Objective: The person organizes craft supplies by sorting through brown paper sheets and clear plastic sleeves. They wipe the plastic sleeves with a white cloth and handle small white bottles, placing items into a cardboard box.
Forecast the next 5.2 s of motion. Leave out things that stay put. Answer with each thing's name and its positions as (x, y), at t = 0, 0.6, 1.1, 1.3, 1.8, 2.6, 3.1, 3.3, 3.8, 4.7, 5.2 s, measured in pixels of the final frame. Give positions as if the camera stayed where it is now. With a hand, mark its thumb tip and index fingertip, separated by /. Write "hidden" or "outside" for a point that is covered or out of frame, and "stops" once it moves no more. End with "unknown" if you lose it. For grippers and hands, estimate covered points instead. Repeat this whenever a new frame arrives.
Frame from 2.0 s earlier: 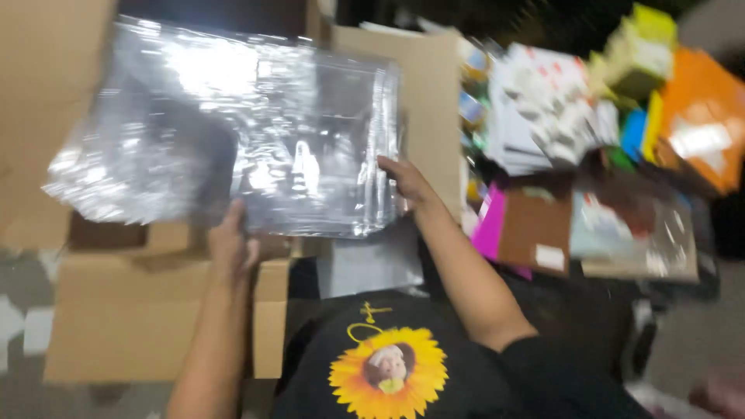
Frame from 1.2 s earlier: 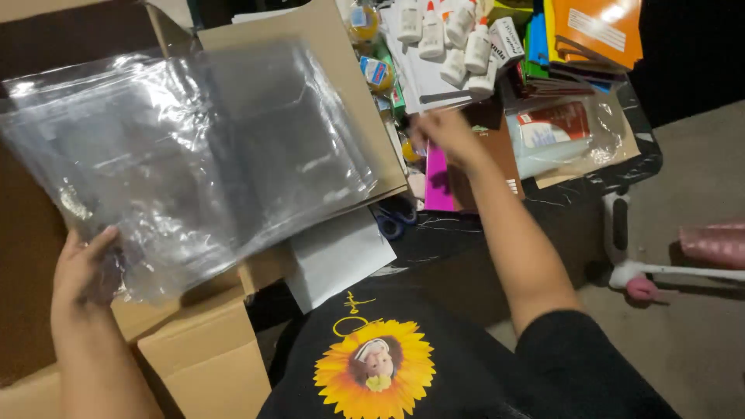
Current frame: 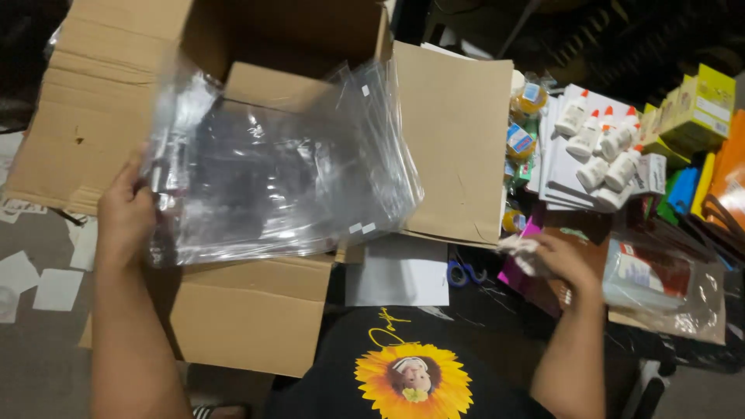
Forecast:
stack of clear plastic sleeves: (274, 175) (281, 191) stops
white cloth: (520, 253) (462, 98) (340, 148) (350, 146) (297, 208) (396, 133) (375, 184) (295, 181) (338, 150) (383, 124) (347, 162)
clear plastic sleeve: hidden (310, 144) (380, 176) (368, 189) (363, 188) (309, 209) (305, 209) (269, 127) (291, 164) (332, 148) (330, 167)
left hand: (148, 187)/(144, 145) (225, 199)/(228, 164) (302, 216)/(300, 183) (303, 222)/(301, 183) (287, 219)/(286, 184) (229, 247)/(230, 217) (227, 219)/(232, 192) (191, 185)/(234, 141) (254, 182)/(294, 151) (278, 137)/(340, 102) (300, 141)/(372, 120)
right hand: (538, 251)/(524, 240) (418, 118)/(413, 95) (336, 192)/(333, 170) (344, 177)/(342, 151) (301, 248)/(294, 213) (383, 134)/(389, 118) (373, 177)/(372, 164) (307, 222)/(294, 190) (313, 209)/(322, 159) (347, 160)/(356, 122) (350, 192)/(347, 160)

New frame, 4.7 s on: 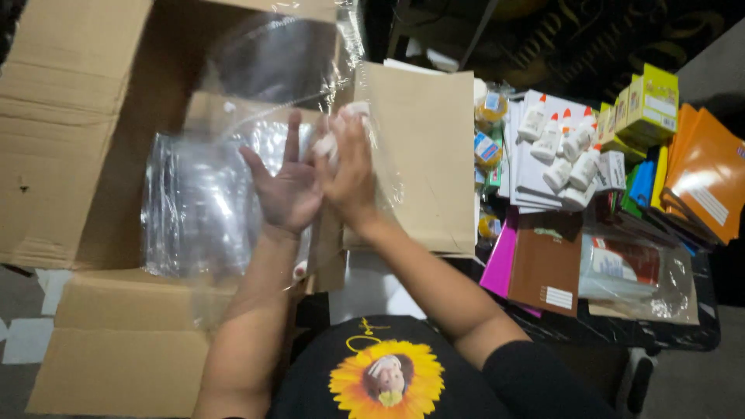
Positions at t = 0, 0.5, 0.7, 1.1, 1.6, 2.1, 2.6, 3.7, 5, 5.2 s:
white cloth: (338, 130) (307, 169) (351, 115) (310, 182) (399, 169) (405, 135) (240, 204) (358, 141) (509, 205) (510, 185)
clear plastic sleeve: (291, 157) (289, 175) (308, 178) (273, 173) (329, 166) (304, 189) (322, 202) (299, 210) (424, 138) (413, 148)
left hand: (238, 151)/(295, 113) (258, 153)/(326, 127) (275, 152)/(341, 128) (246, 134)/(267, 120) (226, 154)/(226, 154) (220, 208)/(235, 197) (242, 240)/(223, 216) (204, 255)/(193, 230) (456, 232)/(486, 218) (445, 242)/(458, 224)
right hand: (307, 167)/(311, 131) (313, 198)/(307, 167) (336, 144)/(341, 115) (321, 213)/(301, 199) (414, 120)/(386, 137) (398, 145)/(400, 117) (255, 236)/(244, 227) (358, 158)/(350, 151) (514, 176)/(508, 172) (501, 173)/(512, 179)

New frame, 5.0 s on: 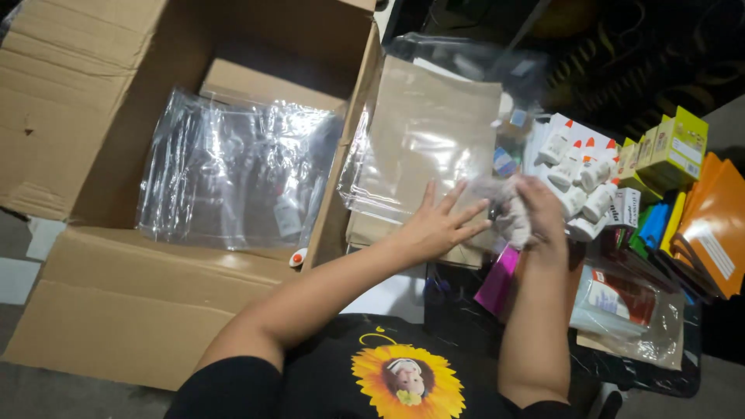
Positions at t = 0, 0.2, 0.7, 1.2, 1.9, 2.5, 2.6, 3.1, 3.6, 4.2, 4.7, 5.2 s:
stack of clear plastic sleeves: (239, 175) (239, 175) (232, 189) (260, 173) (251, 173) stops
white cloth: (512, 212) (514, 193) (306, 149) (282, 171) (354, 143) (426, 115) (419, 111) (366, 141) (316, 169) (330, 162) (313, 176) (380, 105)
clear plastic sleeve: (440, 134) (426, 144) (428, 154) stops
clear plastic sleeve: hidden hidden hidden hidden (381, 86) (278, 130) (334, 166) (331, 182) (336, 191) (230, 185) (321, 200) (348, 174)
left hand: (458, 233)/(490, 222) (444, 243)/(459, 226) (189, 173)/(172, 166) (177, 163)/(178, 163) (122, 199)/(161, 125) (275, 118)/(327, 109) (303, 126)/(347, 112) (294, 130)/(351, 112) (304, 154)/(325, 130) (246, 157)/(290, 138) (275, 153)/(323, 133) (315, 123)/(373, 114)
right hand: (521, 184)/(515, 180) (507, 180)/(516, 188) (298, 145)/(304, 141) (273, 169)/(283, 166) (419, 36)/(413, 46) (421, 109)/(421, 109) (405, 103)/(418, 92) (316, 171)/(305, 144) (309, 196)/(290, 176) (343, 165)/(334, 140) (322, 182)/(325, 152) (383, 159)/(384, 130)

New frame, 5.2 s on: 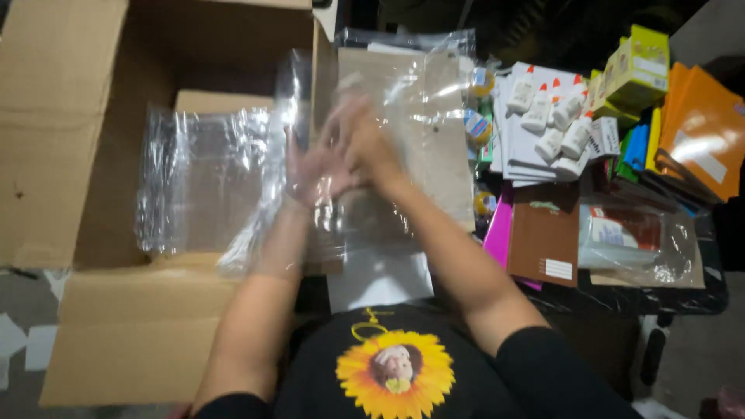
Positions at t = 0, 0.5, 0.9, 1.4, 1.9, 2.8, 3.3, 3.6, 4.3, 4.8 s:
white cloth: (352, 93) (368, 95) (413, 123) (418, 104) (339, 175) (401, 124) (414, 190) (512, 172) (466, 218) (317, 146)
clear plastic sleeve: (332, 169) (364, 150) (376, 137) (377, 148) (372, 152) (389, 182) (407, 195) (464, 148) (400, 150) (384, 184)
left hand: (289, 123)/(345, 103) (312, 103)/(366, 95) (313, 97)/(379, 85) (342, 100)/(405, 92) (349, 106)/(402, 96) (355, 146)/(382, 129) (401, 135)/(405, 110) (379, 160)/(352, 127) (348, 155)/(340, 154) (303, 181)/(296, 170)
right hand: (365, 148)/(361, 118) (346, 148)/(344, 118) (397, 155)/(396, 123) (399, 149)/(397, 123) (347, 195)/(344, 169) (386, 155)/(382, 129) (411, 163)/(415, 133) (544, 143)/(544, 133) (494, 193)/(469, 193) (340, 168)/(335, 148)

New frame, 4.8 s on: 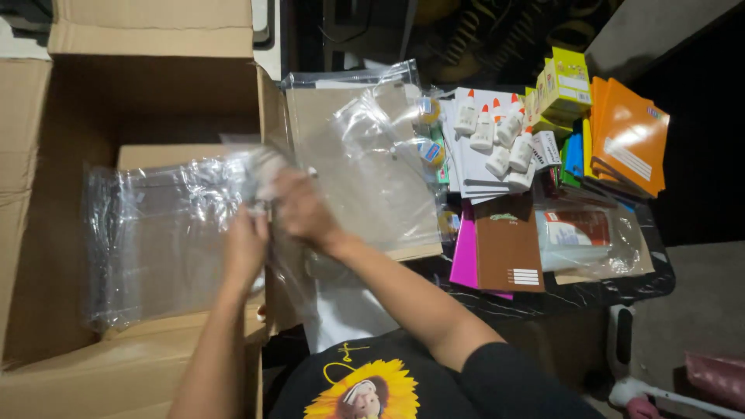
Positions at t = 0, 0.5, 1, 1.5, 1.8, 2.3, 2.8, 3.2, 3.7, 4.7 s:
white cloth: (268, 177) (332, 164) (318, 182) (403, 164) (408, 185) (430, 178) (440, 111) (353, 173) (362, 177) (415, 95)
clear plastic sleeve: (343, 204) (342, 207) (342, 208) (303, 192) (323, 202) (365, 181) (370, 150) stops
left hand: (260, 213)/(252, 203) (260, 219)/(258, 208) (255, 218)/(253, 198) (192, 178)/(217, 150) (323, 127)/(335, 132) (330, 84)/(315, 55) (357, 200)/(353, 170) (170, 168)/(159, 155) (170, 223)/(108, 222) (135, 86)/outside
right hand: (296, 195)/(287, 177) (335, 178)/(336, 160) (337, 192)/(332, 173) (420, 143)/(421, 144) (428, 151)/(398, 149) (415, 158)/(412, 159) (431, 101)/(430, 101) (370, 146)/(344, 157) (375, 151)/(351, 165) (414, 33)/(406, 44)

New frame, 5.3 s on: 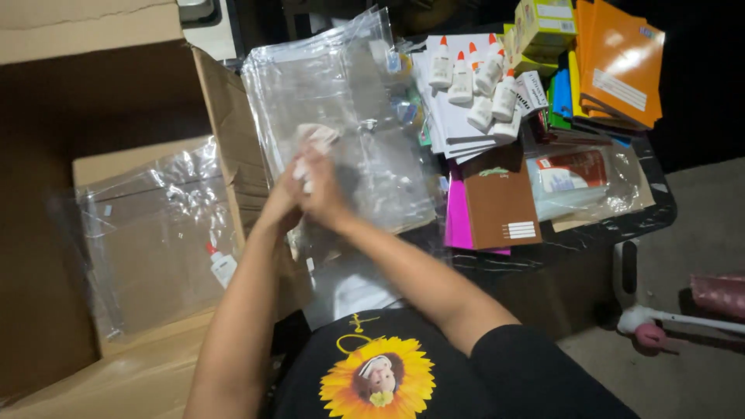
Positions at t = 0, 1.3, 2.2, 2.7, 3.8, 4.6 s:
white cloth: (313, 149) (284, 175) (323, 169) (335, 162) (274, 170) (393, 123)
clear plastic sleeve: (361, 209) (344, 200) (291, 182) (303, 184) (315, 175) (316, 171)
left hand: (308, 177)/(306, 150) (289, 198)/(283, 179) (189, 277)/(162, 256) (228, 225)/(225, 225) (232, 231)/(214, 194) (218, 205)/(221, 172)
right hand: (308, 166)/(311, 147) (298, 177)/(295, 162) (325, 193)/(316, 174) (329, 168)/(325, 152) (300, 175)/(292, 155) (393, 132)/(391, 118)

